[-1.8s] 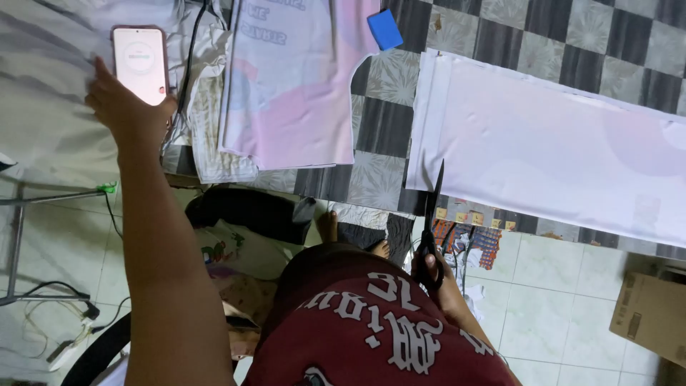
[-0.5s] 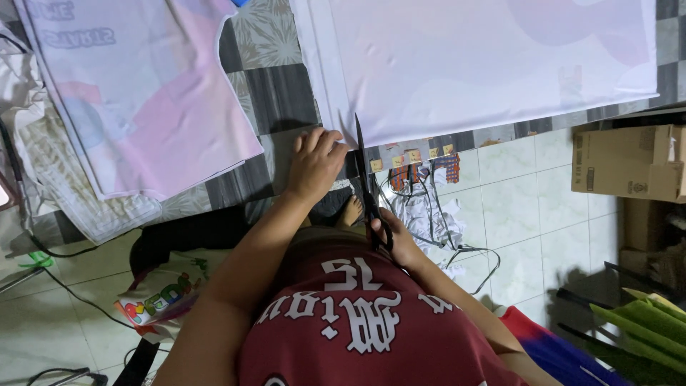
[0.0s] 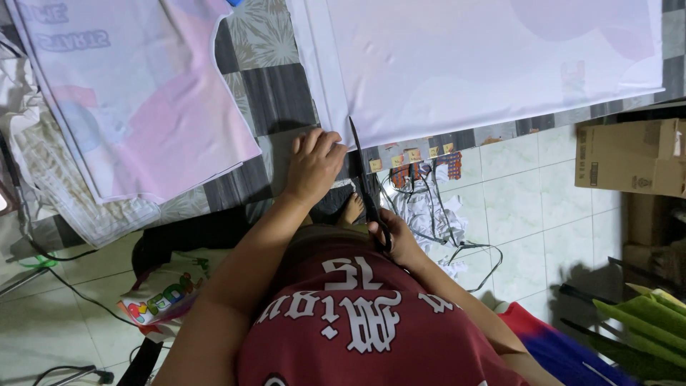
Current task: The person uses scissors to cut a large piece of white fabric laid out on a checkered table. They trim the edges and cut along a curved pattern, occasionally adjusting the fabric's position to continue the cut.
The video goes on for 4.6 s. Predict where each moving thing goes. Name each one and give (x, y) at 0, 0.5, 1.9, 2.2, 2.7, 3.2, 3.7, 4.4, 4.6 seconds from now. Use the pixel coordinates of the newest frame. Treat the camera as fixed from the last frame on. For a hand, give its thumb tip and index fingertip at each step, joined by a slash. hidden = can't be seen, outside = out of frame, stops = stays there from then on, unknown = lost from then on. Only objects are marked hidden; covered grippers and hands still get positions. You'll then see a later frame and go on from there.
black scissors: (367, 191) (364, 168) (356, 125) (355, 115) (352, 86) (349, 58) (346, 52) (377, 105) (411, 150)
long white fabric strip: hidden hidden hidden hidden hidden (320, 57) (318, 53) (327, 93) (361, 165)
left hand: (344, 148)/(338, 154) (344, 148)/(339, 154) (339, 155)/(336, 153) (339, 153)/(337, 151) (343, 145)/(338, 148) (347, 144)/(340, 144) (347, 141)/(340, 141) (361, 169)/(362, 163) (392, 199)/(400, 187)
right hand: (367, 223)/(370, 229) (361, 192)/(357, 197) (350, 149)/(353, 164) (358, 134)/(359, 153) (352, 106)/(353, 129) (351, 73)/(351, 101) (344, 69)/(351, 94) (368, 164)/(373, 147) (404, 212)/(408, 193)

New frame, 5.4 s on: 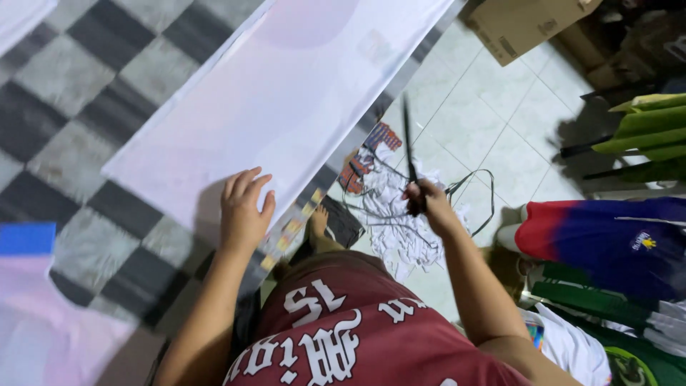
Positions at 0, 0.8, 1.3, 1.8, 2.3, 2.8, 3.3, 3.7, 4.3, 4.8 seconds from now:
black scissors: (412, 166) (436, 89) (448, 67) (461, 61) (458, 59) (461, 55) (456, 54) (459, 50) (449, 61) (451, 58)
folded white fabric panel with pink print: (281, 113) (275, 103) (266, 99) (273, 103) stops
left hand: (271, 192)/(270, 177) (253, 164)/(220, 139) (393, 60)/(388, 35) (428, 36)/(427, 27) (430, 27)/(435, 24) (430, 30)/(432, 27) (430, 29)/(431, 28) (432, 27)/(433, 26) (432, 25)/(433, 24) (268, 39)/(260, 19)
right hand: (406, 184)/(408, 189) (437, 102)/(432, 115) (451, 83)/(447, 100) (469, 75)/(464, 91) (468, 77)/(464, 88) (472, 69)/(467, 86) (470, 71)/(467, 86) (473, 64)/(467, 81) (460, 78)/(457, 93) (460, 74)/(459, 90)

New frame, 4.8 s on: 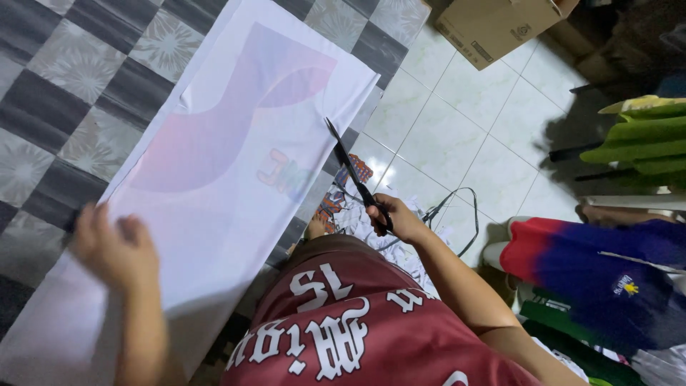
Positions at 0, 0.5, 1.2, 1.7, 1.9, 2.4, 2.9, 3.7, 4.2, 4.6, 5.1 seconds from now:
black scissors: (359, 182) (353, 187) (335, 175) (332, 178) (330, 180) (320, 168) (314, 168) (311, 162) (307, 163) (308, 146) (306, 142)
left hand: (124, 222)/(108, 205) (61, 352)/(8, 360) (63, 357)/(10, 365) (60, 357)/(9, 363) (62, 355)/(12, 362) (64, 356)/(10, 363) (63, 356)/(9, 364) (63, 353)/(10, 361) stops
right hand: (367, 208)/(373, 214) (357, 213)/(367, 218) (339, 196)/(348, 209) (332, 199)/(341, 210) (328, 199)/(338, 212) (318, 183)/(319, 197) (297, 181)/(317, 197) (305, 174)/(306, 196) (298, 175)/(302, 198) (301, 156)/(299, 175) (298, 151)/(297, 176)

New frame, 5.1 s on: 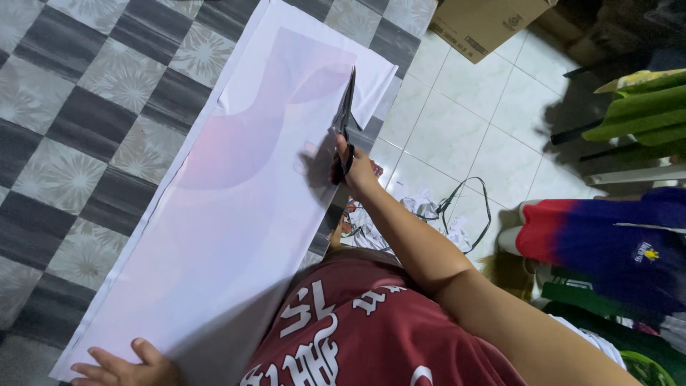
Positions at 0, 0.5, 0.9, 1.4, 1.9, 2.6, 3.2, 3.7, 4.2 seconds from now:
black scissors: (344, 127) (345, 121) (344, 114) (343, 113) (345, 102) (346, 96) (386, 64) (468, 125) (419, 123)
curved white fabric offcut: hidden hidden hidden hidden (372, 80) (372, 80) (371, 78) (419, 167) hidden
right hand: (338, 135)/(337, 160) (342, 128)/(337, 151) (338, 121)/(333, 151) (336, 122)/(334, 145) (339, 106)/(335, 132) (340, 100)/(336, 125) (382, 107)/(389, 97) (452, 158)/(463, 148) (434, 150)/(440, 145)

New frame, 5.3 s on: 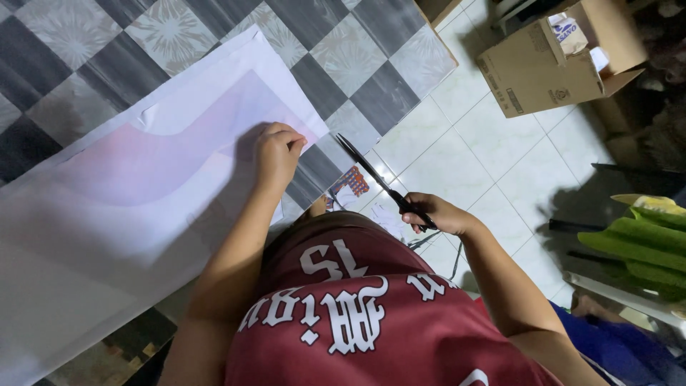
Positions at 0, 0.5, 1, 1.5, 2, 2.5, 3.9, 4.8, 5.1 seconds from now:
black scissors: (388, 189) (389, 188) (389, 188) (377, 187) (362, 177) (356, 175) (336, 159) (316, 144) (317, 144)
right hand: (400, 219)/(403, 216) (400, 219)/(404, 215) (401, 218)/(404, 214) (392, 216)/(396, 215) (373, 204)/(378, 203) (369, 204)/(376, 204) (346, 188)/(357, 189) (318, 170)/(332, 172) (321, 172)/(335, 173)

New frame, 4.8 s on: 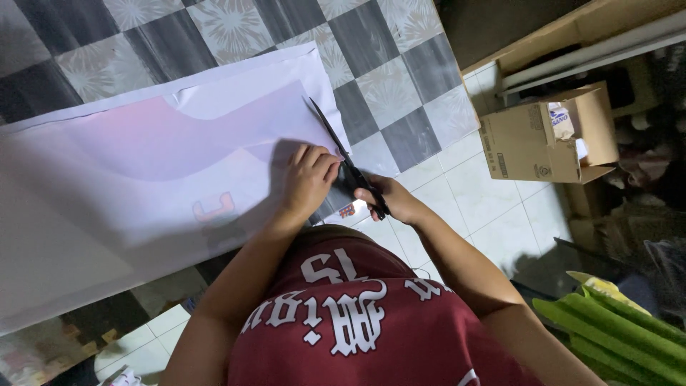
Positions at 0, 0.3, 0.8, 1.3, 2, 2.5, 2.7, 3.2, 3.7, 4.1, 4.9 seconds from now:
black scissors: (352, 166) (350, 165) (344, 154) (338, 146) (329, 125) (325, 117) (322, 108) (316, 59) (402, 186) (290, 133) (334, 166)
folded white fabric panel with pink print: (161, 182) (161, 182) (161, 182) (161, 182) (161, 182) (161, 182) (161, 182) (161, 182) (161, 182) (76, 212) (171, 128)
short white fabric offcut: hidden hidden hidden hidden hidden (313, 76) (313, 76) (310, 88) (391, 217) hidden hidden
left hand: (336, 160)/(334, 162) (337, 160)/(334, 161) (335, 163)/(334, 163) (333, 165)/(334, 162) (335, 164)/(333, 165) (335, 162)/(332, 164) (335, 162)/(332, 165) (310, 172)/(309, 166) (56, 226)/(47, 220) outside (63, 77)/(27, 34)
right hand: (350, 191)/(358, 195) (349, 193)/(358, 196) (342, 177)/(351, 183) (334, 172)/(346, 179) (327, 147)/(340, 157) (320, 138)/(336, 149) (317, 131)/(335, 141) (332, 109)/(337, 85) (402, 223)/(418, 212) (301, 179)/(309, 150) (332, 207)/(347, 188)

